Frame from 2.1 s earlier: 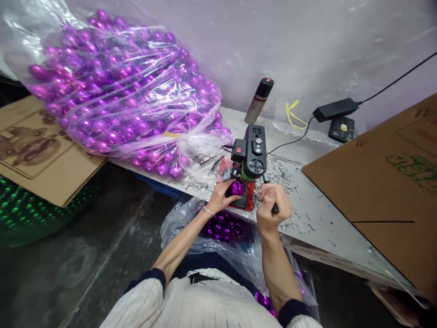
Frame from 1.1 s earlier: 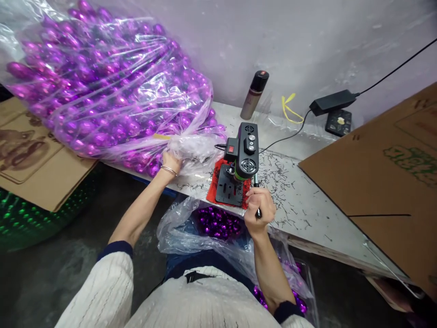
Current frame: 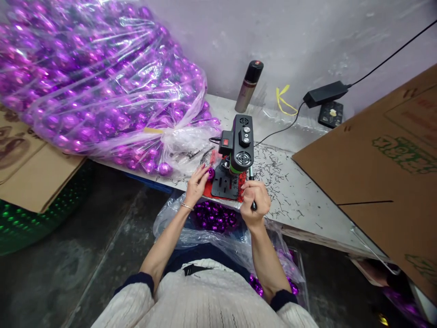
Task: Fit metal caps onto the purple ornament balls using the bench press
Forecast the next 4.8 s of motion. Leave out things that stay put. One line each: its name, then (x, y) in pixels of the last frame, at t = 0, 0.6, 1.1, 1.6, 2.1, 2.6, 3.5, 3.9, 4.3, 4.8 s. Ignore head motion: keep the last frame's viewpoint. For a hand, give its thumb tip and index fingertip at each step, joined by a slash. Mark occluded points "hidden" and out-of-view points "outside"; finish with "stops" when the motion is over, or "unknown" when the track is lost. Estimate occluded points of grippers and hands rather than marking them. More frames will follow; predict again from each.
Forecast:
purple ornament ball: (209, 172) (208, 169) (223, 177) (229, 178) (229, 180) (229, 180) hidden hidden hidden hidden
large tied clear bag of purple balls: (106, 89) (106, 89) (106, 89) (106, 89) (106, 89) (106, 89) (96, 83) (92, 81) (95, 82) (99, 87)
left hand: (210, 176)/(211, 168) (210, 170)/(208, 164) (227, 183)/(221, 170) (232, 186)/(225, 171) stops
right hand: (248, 189)/(240, 198) (254, 185)/(245, 194) (255, 183)/(246, 193) (250, 188)/(243, 197) (245, 197)/(238, 199) (243, 196)/(236, 200) (250, 188)/(242, 199) stops

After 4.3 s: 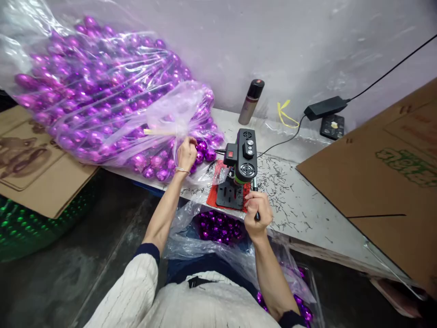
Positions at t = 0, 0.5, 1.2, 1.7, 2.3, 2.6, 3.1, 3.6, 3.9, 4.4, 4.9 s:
purple ornament ball: hidden hidden (209, 158) (226, 187) (233, 189) (234, 189) (234, 189) (234, 188) (234, 210) hidden hidden
purple ornament ball: hidden hidden hidden (196, 173) (196, 173) (196, 173) (196, 173) (196, 173) (196, 173) (204, 171) (230, 187)
black bench press lever: (257, 208) (257, 208) (260, 208) (269, 205) (266, 207) (259, 208) (255, 208) (258, 209) (263, 208) (261, 209) (269, 203)
left hand: (192, 143)/(198, 139) (210, 165)/(206, 155) (214, 164)/(208, 152) (231, 191)/(224, 180) (238, 197)/(231, 180) (238, 198)/(231, 181) (238, 197)/(230, 181) (237, 196)/(231, 181) (233, 217)/(225, 193) (209, 175)/(202, 164) (234, 194)/(227, 180)
right hand: (253, 202)/(245, 209) (252, 200)/(245, 209) (255, 198)/(247, 207) (262, 190)/(253, 198) (259, 195)/(250, 201) (254, 202)/(246, 206) (250, 207)/(244, 207) (255, 201)/(247, 206) (258, 196)/(249, 204) (257, 198)/(248, 206) (261, 189)/(254, 198)

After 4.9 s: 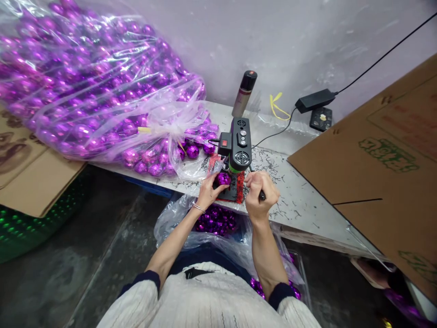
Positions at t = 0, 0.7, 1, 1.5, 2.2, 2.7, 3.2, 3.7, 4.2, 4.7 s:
purple ornament ball: (223, 179) (224, 180) (223, 175) (220, 174) (228, 180) (228, 178) (226, 180) (224, 196) stops
purple ornament ball: (193, 151) (193, 151) (193, 151) (193, 151) (193, 151) (193, 151) (193, 151) (193, 151) (195, 152) (200, 175)
black bench press lever: (260, 190) (259, 193) (258, 195) (258, 195) (256, 195) (248, 198) (243, 199) (253, 196) stops
left hand: (227, 186)/(221, 173) (226, 188)/(222, 173) (226, 183)/(221, 168) (220, 180)/(218, 167) (230, 189)/(225, 172) (231, 190)/(226, 173) (231, 188)/(227, 173) (214, 189)/(210, 172) (200, 159)/(193, 146) (199, 174)/(202, 172)
right hand: (253, 178)/(246, 187) (252, 182)/(244, 190) (252, 183)/(243, 191) (252, 183)/(243, 191) (250, 185)/(243, 193) (244, 196)/(237, 198) (241, 196)/(235, 199) (250, 186)/(242, 195) stops

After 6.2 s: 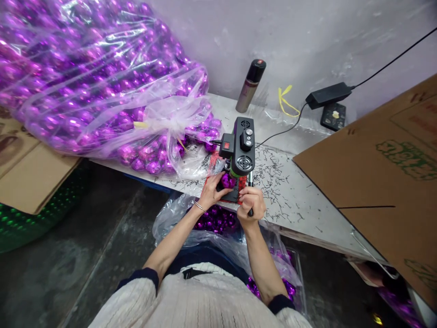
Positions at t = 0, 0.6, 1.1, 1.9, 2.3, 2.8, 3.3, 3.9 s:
black bench press lever: (251, 201) (253, 202) (256, 202) (266, 198) (264, 199) (260, 201) (250, 201) (264, 198)
left hand: (232, 190)/(226, 173) (232, 190)/(227, 173) (208, 171)/(207, 160) (225, 189)/(220, 173) (230, 191)/(228, 172) stops
right hand: (246, 199)/(238, 201) (250, 197)/(241, 201) (251, 194)/(243, 202) (259, 184)/(248, 193) (258, 186)/(248, 195) (254, 191)/(246, 199) (247, 200)/(238, 201) (260, 186)/(248, 198)

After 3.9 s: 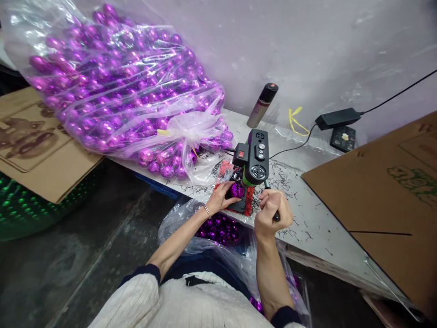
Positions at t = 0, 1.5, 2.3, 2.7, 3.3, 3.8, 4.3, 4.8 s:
purple ornament ball: hidden (216, 174) (218, 171) (228, 187) (236, 190) stops
black bench press lever: (274, 210) (265, 213) (268, 213) (275, 210) (270, 212) (260, 212) stops
left hand: (240, 200)/(237, 182) (219, 185)/(221, 173) (223, 176)/(217, 165) (233, 194)/(228, 178) (240, 200)/(235, 182) stops
right hand: (270, 197)/(258, 208) (261, 204)/(252, 211) (263, 202)/(253, 210) (269, 195)/(259, 203) (264, 201)/(255, 207) (255, 209)/(247, 210) stops

